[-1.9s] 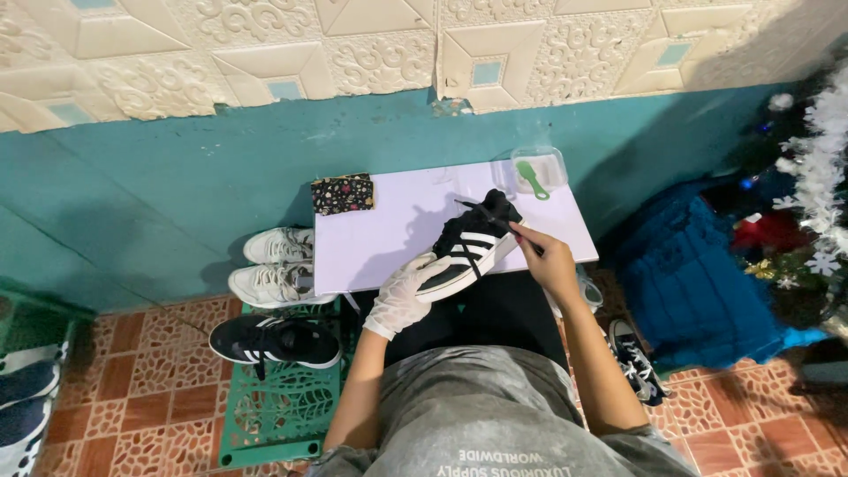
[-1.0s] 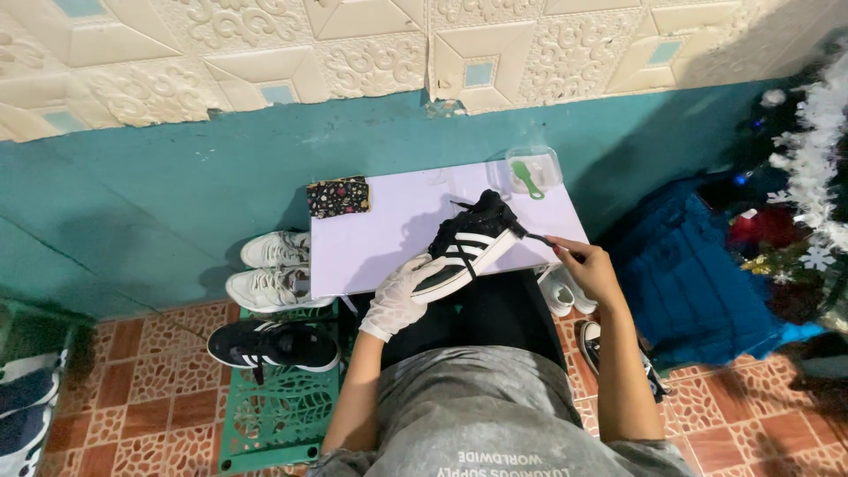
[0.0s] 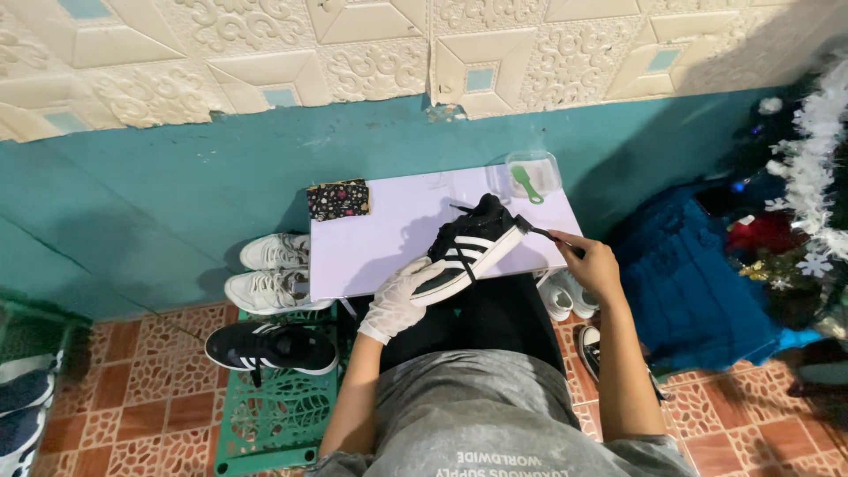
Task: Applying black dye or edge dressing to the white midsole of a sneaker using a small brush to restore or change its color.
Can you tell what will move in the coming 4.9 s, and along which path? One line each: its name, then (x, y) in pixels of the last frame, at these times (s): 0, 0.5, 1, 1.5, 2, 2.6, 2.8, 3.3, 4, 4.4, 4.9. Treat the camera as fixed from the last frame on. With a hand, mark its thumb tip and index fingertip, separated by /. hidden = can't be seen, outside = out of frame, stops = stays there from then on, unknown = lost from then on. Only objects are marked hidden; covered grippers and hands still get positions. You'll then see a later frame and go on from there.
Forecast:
small black brush: (546, 233) (541, 227) (541, 243) (538, 246) (535, 248) (540, 248) (533, 252) (521, 256) (522, 260) (540, 246) (547, 236)
left hand: (417, 302)/(444, 268) (419, 304)/(445, 267) (423, 303)/(444, 265) (422, 303)/(443, 264) (422, 303)/(443, 264) (423, 305)/(443, 264) (424, 306)/(443, 264) (423, 306)/(440, 263) (423, 306)/(440, 264) (439, 309)/(441, 260) (470, 278)/(474, 222)
right hand: (557, 244)/(552, 233) (551, 241)/(546, 227) (550, 253)/(546, 239) (552, 260)/(547, 245) (549, 265)/(545, 247) (556, 267)/(548, 250) (547, 269)/(540, 253) (535, 273)/(524, 257) (539, 274)/(531, 258) (552, 263)/(549, 251) (558, 248)/(556, 239)

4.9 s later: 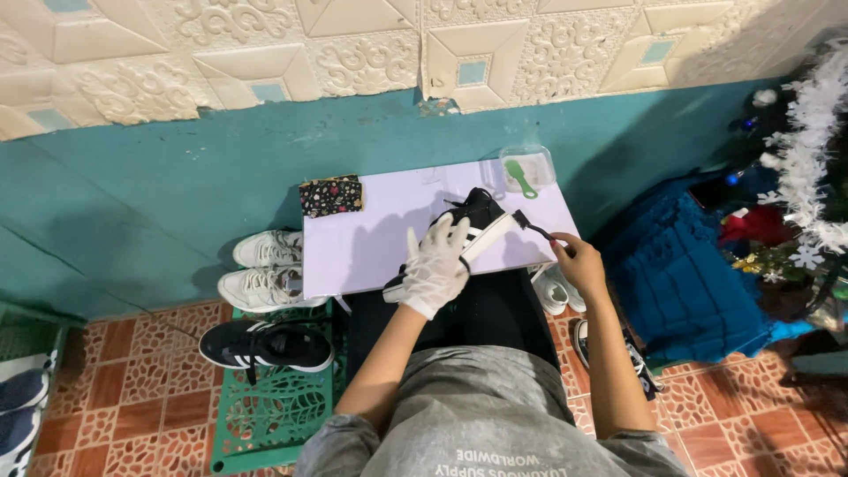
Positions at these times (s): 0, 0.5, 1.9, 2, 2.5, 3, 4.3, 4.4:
black sneaker with white stripes: (464, 238) (447, 245) (433, 263) (442, 258) (456, 243) (442, 257) (406, 267) (406, 266)
small black brush: (542, 232) (541, 223) (487, 280) (482, 285) (490, 276) (499, 270) (476, 270) (475, 273)
left hand: (465, 275)/(467, 219) (497, 244)/(485, 190) (460, 292)/(389, 235) (470, 280)/(400, 233) (490, 261)/(427, 211) (476, 269)/(412, 233) (431, 308)/(359, 236) (429, 308)/(357, 235)
right hand: (553, 243)/(551, 235) (555, 242)/(549, 229) (502, 282)/(511, 267) (497, 289)/(502, 274) (513, 279)/(521, 268) (511, 270)/(515, 266) (483, 269)/(481, 277) (480, 270)/(478, 277)

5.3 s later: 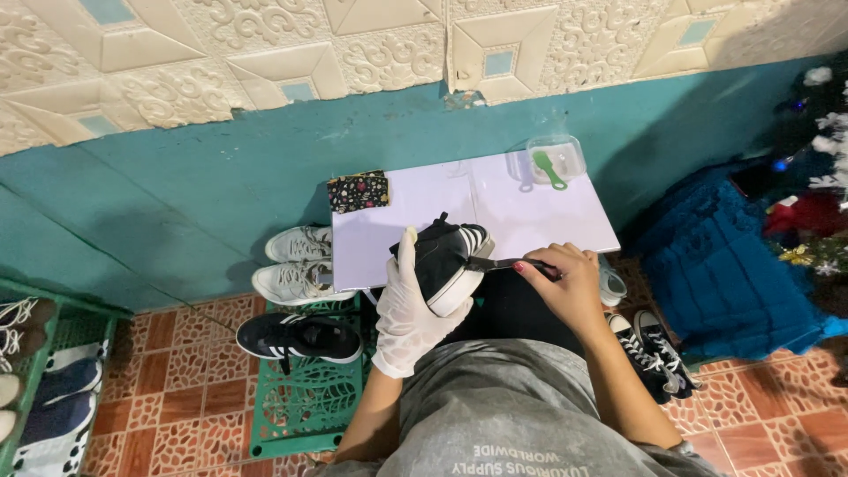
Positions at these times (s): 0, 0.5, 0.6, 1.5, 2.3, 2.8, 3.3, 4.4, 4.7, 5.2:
small black brush: (504, 264) (503, 263) (502, 272) (499, 258) (497, 261) (496, 263) (494, 264) (511, 248) (518, 243) (520, 242)
left hand: (469, 306)/(405, 227) (467, 308)/(405, 227) (468, 307)/(406, 227) (463, 302)/(399, 222) (452, 297)/(385, 219) (452, 297)/(386, 220) (454, 299)/(389, 218) (453, 300)/(395, 218) (452, 301)/(394, 218) (444, 304)/(393, 221)
right hand: (516, 267)/(522, 267) (515, 265)/(519, 264) (511, 273)/(512, 273) (508, 259)/(508, 261) (502, 263)/(501, 268) (500, 261)/(498, 268) (500, 267)/(498, 268) (521, 250)/(521, 249) (528, 248)/(531, 246) (532, 249)/(533, 246)

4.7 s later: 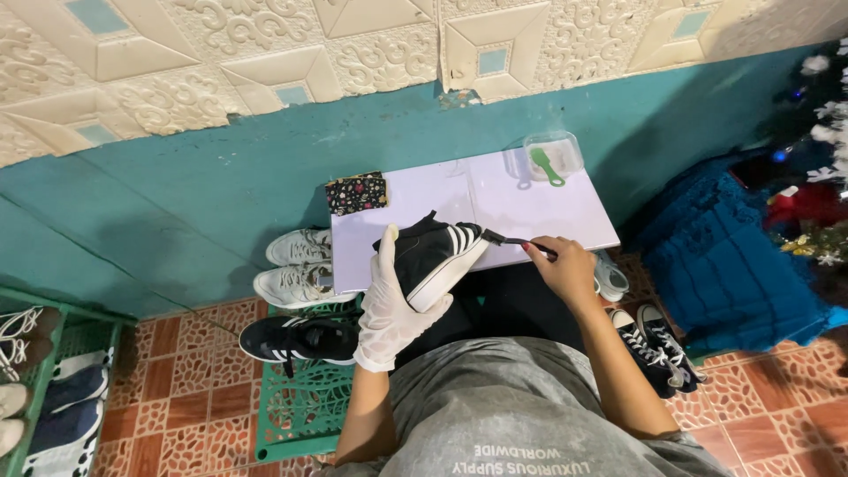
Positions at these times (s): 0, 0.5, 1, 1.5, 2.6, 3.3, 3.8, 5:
black sneaker with white stripes: (432, 261) (430, 262) (420, 261) (413, 262) (405, 261) (414, 267) (417, 266) (424, 269)
small black brush: (515, 241) (518, 240) (515, 245) (516, 244) (511, 243) (498, 254) (491, 259) (487, 264)
left hand: (449, 301)/(389, 220) (441, 304)/(388, 223) (421, 302)/(371, 220) (402, 304)/(357, 222) (386, 308)/(342, 227) (398, 315)/(365, 229) stops
right hand: (525, 246)/(528, 244) (529, 247)/(531, 243) (525, 246)/(526, 244) (526, 248)/(528, 245) (523, 249)/(521, 242) (510, 258)/(507, 250) (506, 262)/(502, 255) (503, 265)/(498, 259)

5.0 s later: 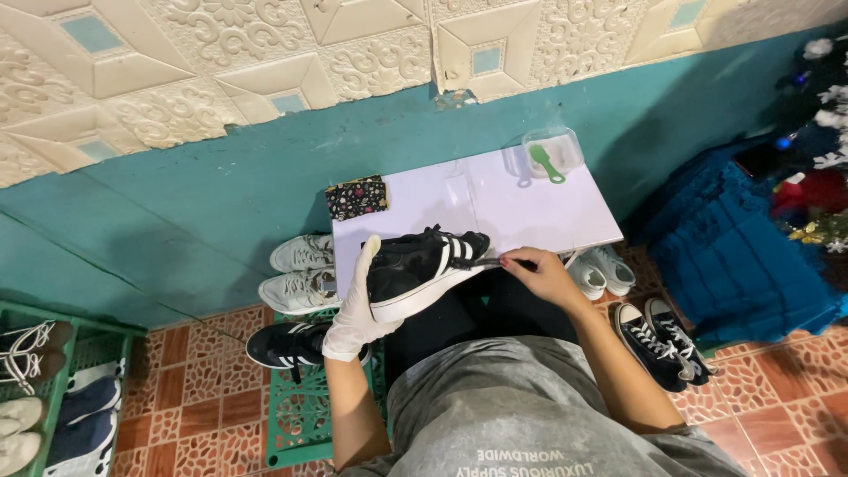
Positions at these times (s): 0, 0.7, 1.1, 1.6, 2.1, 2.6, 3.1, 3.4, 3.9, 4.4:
black sneaker with white stripes: (421, 270) (426, 273) (430, 273) (430, 273) (434, 275) (436, 275) (439, 273) (437, 269) (433, 268) (431, 264)
small black brush: (486, 262) (487, 246) (484, 247) (484, 248) (485, 254) (485, 253) (487, 254) (488, 242) (489, 242) (482, 249)
left hand: (396, 314)/(363, 230) (409, 321)/(376, 237) (417, 323)/(382, 237) (424, 322)/(385, 238) (432, 325)/(394, 239) (441, 317)/(401, 238) (447, 309)/(408, 237) (440, 317)/(398, 237) (425, 322)/(388, 235) (432, 311)/(387, 226)

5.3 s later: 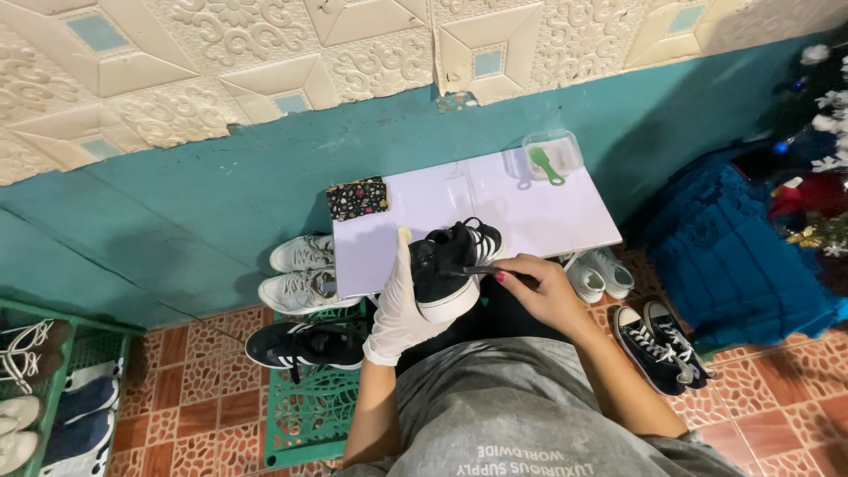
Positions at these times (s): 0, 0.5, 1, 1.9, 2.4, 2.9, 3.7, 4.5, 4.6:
black sneaker with white stripes: (448, 268) (452, 267) (455, 269) (455, 268) (459, 270) (462, 275) (466, 274) (474, 269) (475, 270)
small black brush: (480, 270) (485, 283) (531, 216) (484, 285) (484, 293) (507, 281) (501, 271) (520, 293) (524, 285)
left hand: (469, 299)/(403, 221) (449, 237)/(446, 222) (421, 227)/(462, 228) (437, 237)/(455, 225) (460, 264)/(434, 228) (477, 288)/(422, 231) (488, 298)/(428, 232) (500, 296)/(430, 235) (501, 298)/(434, 236)
right hand: (496, 273)/(487, 265) (496, 285)/(487, 276) (549, 237)/(536, 224) (513, 280)/(500, 270) (502, 291)/(498, 281) (528, 282)/(524, 270) (531, 274)/(526, 263) (555, 297)/(547, 291) (561, 296)/(555, 285)

